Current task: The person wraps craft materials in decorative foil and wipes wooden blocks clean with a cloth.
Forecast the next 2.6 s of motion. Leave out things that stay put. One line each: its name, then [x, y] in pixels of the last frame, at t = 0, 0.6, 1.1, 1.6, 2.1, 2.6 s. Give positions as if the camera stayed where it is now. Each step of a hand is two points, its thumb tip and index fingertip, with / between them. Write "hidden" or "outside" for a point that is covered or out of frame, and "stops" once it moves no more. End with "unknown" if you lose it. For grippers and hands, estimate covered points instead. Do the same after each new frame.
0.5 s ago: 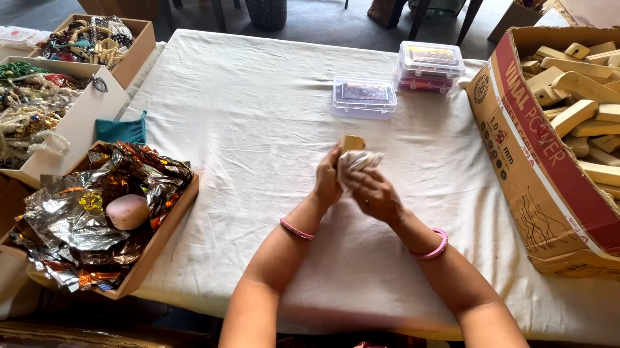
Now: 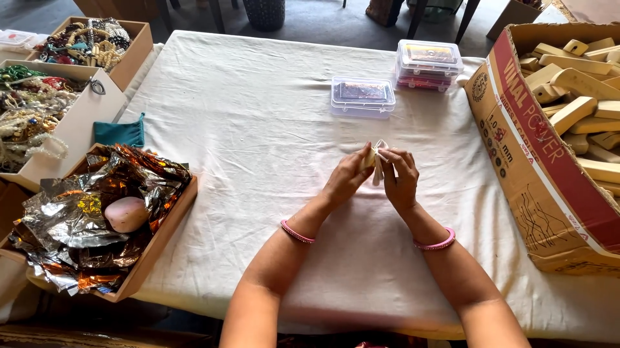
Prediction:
wooden block: [370, 159] [362, 166] [355, 166] stops
white cloth: [380, 160] [377, 163] [364, 157] [375, 156] stops
left hand: [372, 168]/[368, 141] [363, 177]/[357, 154] [361, 172]/[351, 139] [354, 177]/[340, 131] [355, 182]/[338, 131] [347, 177]/[332, 130]
right hand: [385, 156]/[382, 147] [378, 157]/[376, 149] [358, 172]/[356, 166] [364, 167]/[357, 153] [370, 168]/[361, 159] [370, 165]/[364, 155]

